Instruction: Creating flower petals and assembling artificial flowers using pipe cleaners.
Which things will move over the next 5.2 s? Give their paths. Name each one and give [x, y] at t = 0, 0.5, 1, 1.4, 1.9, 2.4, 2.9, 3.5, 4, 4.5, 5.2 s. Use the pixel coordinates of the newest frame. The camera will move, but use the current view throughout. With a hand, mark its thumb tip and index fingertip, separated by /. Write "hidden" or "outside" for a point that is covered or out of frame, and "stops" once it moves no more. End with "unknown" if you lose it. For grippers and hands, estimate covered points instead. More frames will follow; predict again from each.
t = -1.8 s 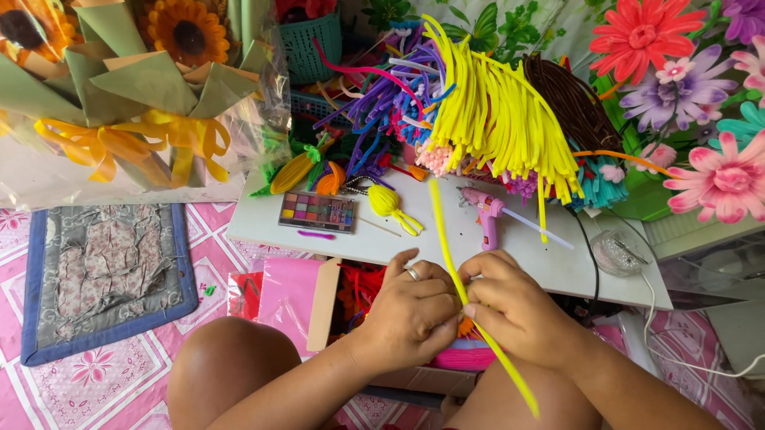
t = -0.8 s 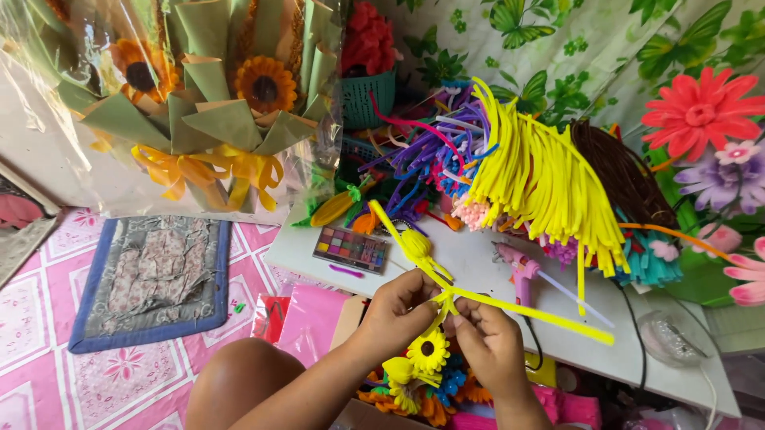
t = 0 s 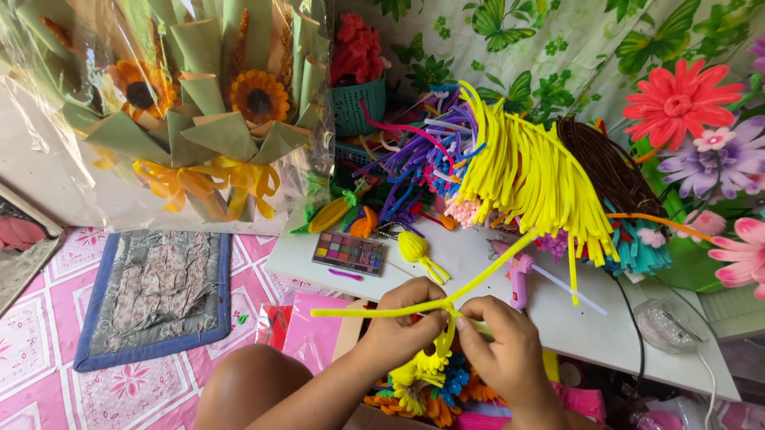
yellow pipe cleaner petal: [448, 305] [449, 308] [449, 309] [446, 325] [449, 314] [451, 315] [451, 322] [452, 319] [456, 316] [461, 321] [468, 314]
left hand: [440, 317]/[441, 314] [450, 316]/[442, 312] [444, 313]/[444, 314] [436, 327]/[437, 327] [442, 319]/[449, 316] [436, 328]/[439, 318] [443, 319]/[441, 314] [445, 330]/[441, 327] [449, 331]/[448, 333] [457, 336]/[455, 343] [450, 330]/[454, 323]
right hand: [462, 325]/[465, 316] [462, 320]/[458, 307] [459, 321]/[455, 313] [457, 335]/[448, 331] [457, 328]/[452, 305] [458, 328]/[451, 322] [457, 336]/[450, 330] [459, 334]/[462, 329] [464, 331]/[464, 321] [469, 329]/[469, 324] [477, 321]/[471, 314]

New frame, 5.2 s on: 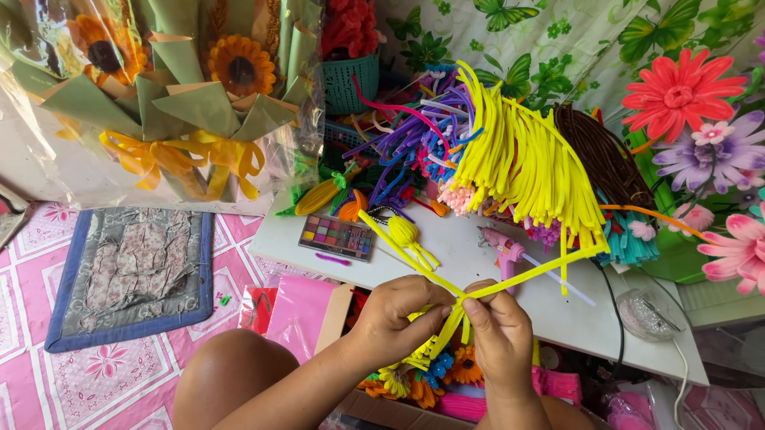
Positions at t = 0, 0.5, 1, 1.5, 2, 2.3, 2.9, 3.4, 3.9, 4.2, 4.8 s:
yellow pipe cleaner petal: [461, 300] [456, 296] [451, 295] [451, 315] [443, 310] [442, 315] [445, 310] [449, 310] [458, 304] [442, 316] [447, 316]
left hand: [443, 315]/[448, 309] [445, 311]/[440, 310] [442, 302]/[437, 300] [445, 324]/[452, 315] [437, 315]/[432, 316] [443, 314]/[434, 318] [443, 307]/[437, 311] [446, 309]/[448, 308] [421, 315]/[418, 310] [433, 313]/[421, 306] [425, 313]/[426, 307]
right hand: [469, 306]/[463, 300] [460, 302]/[455, 300] [477, 320]/[476, 292] [464, 321]/[458, 312] [457, 321]/[454, 317] [450, 327]/[446, 320] [431, 317]/[419, 326] [437, 318]/[421, 318] [448, 309]/[430, 306] [433, 321]/[426, 332] [440, 322]/[423, 316]

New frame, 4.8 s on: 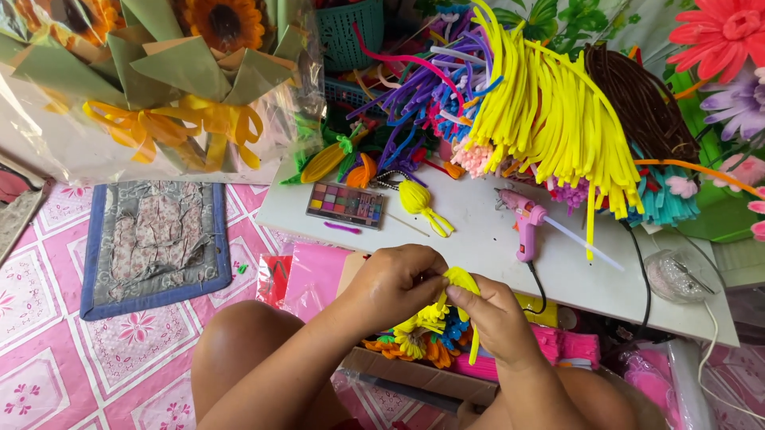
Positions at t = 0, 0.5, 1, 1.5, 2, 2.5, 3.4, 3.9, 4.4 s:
yellow pipe cleaner petal: [461, 288] [463, 297] [462, 325] [460, 338] [467, 305] [466, 304] [474, 307] [461, 276] [461, 274]
left hand: [437, 285]/[439, 279] [443, 288]/[444, 290] [448, 311]/[469, 298] [460, 328]/[470, 326] [454, 304]/[450, 303] [469, 316]/[447, 319] [461, 312]/[444, 317] [448, 282]/[440, 287] [455, 275]/[446, 287]
right hand: [454, 293]/[437, 287] [441, 316]/[432, 302] [449, 357]/[431, 372] [444, 369]/[423, 380] [487, 308]/[472, 288] [474, 307]/[471, 301] [483, 295]/[482, 298] [470, 301]/[452, 297] [448, 301]/[437, 306]

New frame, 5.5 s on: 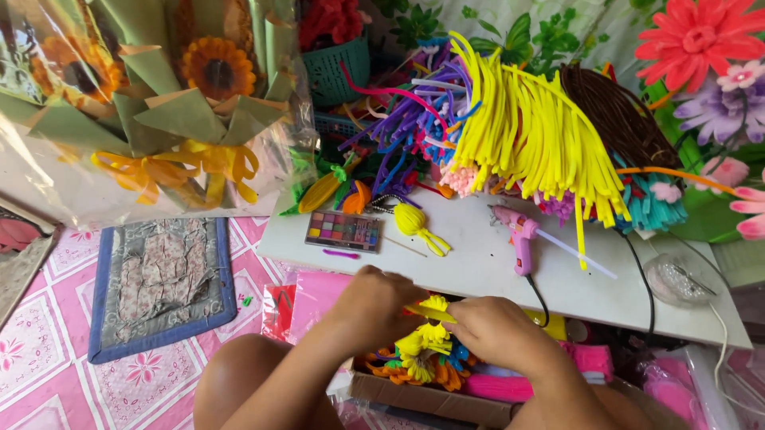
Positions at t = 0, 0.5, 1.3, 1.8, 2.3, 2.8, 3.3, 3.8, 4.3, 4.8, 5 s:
yellow pipe cleaner petal: [435, 313] [453, 336] [456, 369] [455, 371] [456, 365] [460, 365] [465, 313] [477, 341] [481, 350] [459, 333] [447, 358]
left hand: [414, 321]/[420, 298] [447, 343]/[434, 341] [479, 366]/[486, 378] [471, 353]/[470, 361] [477, 353]/[486, 361] [471, 350]/[476, 364] [461, 324]/[460, 328] [468, 353]/[459, 355] [466, 356]/[458, 359] [471, 315]/[474, 327] [462, 343]/[465, 357]
right hand: [452, 327]/[466, 329] [467, 332]/[484, 345] [495, 361]/[495, 351] [498, 360]/[489, 351] [494, 351]/[490, 343] [493, 353]/[492, 344] [494, 332]/[494, 332] [492, 331]/[492, 334] [489, 335]/[495, 335] [493, 313]/[492, 306] [482, 340]/[481, 333]

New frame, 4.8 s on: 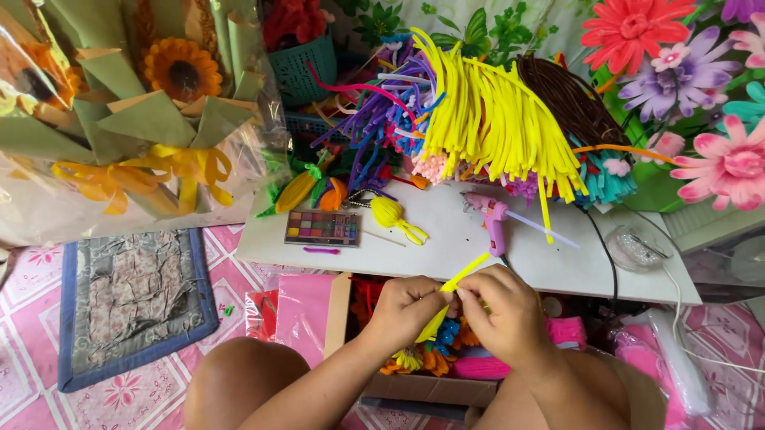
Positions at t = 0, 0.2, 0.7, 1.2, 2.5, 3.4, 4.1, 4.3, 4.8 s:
yellow pipe cleaner petal: [435, 318] [425, 343] [417, 364] [428, 278] [485, 285] [488, 279] [481, 285] stops
left hand: [445, 299]/[449, 311] [439, 327]/[442, 341] [440, 354]/[447, 363] [428, 292]/[414, 241] [455, 320]/[451, 323] [456, 317]/[455, 318] [455, 318]/[457, 319] [456, 323]/[454, 325] [451, 326]/[451, 324]
right hand: [465, 295]/[463, 288] [457, 322]/[455, 315] [460, 349]/[459, 341] [455, 304]/[457, 300] [462, 291]/[456, 287] [454, 285]/[449, 281] [453, 291]/[451, 280] [449, 294]/[447, 292] [442, 297]/[439, 291]

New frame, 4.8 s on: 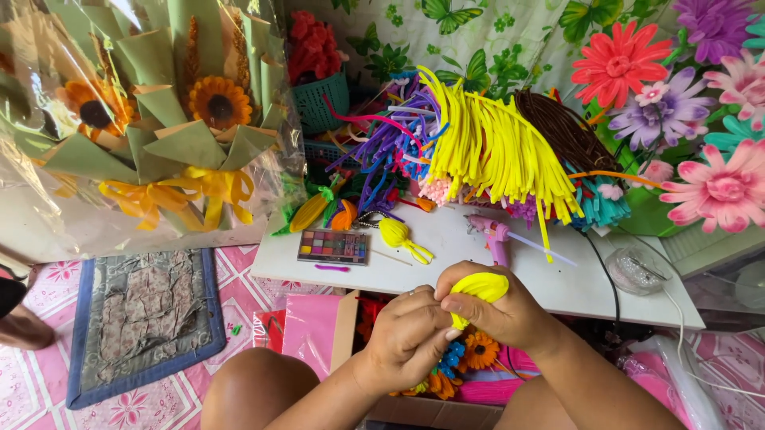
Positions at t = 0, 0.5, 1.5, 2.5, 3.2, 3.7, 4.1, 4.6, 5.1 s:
yellow pipe cleaner petal: [477, 291] [474, 294] [482, 312] [469, 289] [466, 281] [445, 295] [437, 305] [433, 305] [418, 266]
left hand: [456, 331]/[456, 329] [451, 327]/[449, 327] [455, 342]/[454, 342] [457, 328]/[453, 325] [451, 316]/[446, 315] [437, 306]/[432, 291] [437, 302]/[431, 300] [430, 314]/[420, 306] [404, 290]/[404, 289]
right hand: [447, 305]/[443, 299] [458, 293]/[458, 272] [512, 306]/[496, 295] [450, 303]/[442, 295] [454, 294]/[447, 285] [461, 292]/[463, 290] [448, 294]/[451, 294] [446, 296]/[450, 292] [431, 257]/[431, 260]

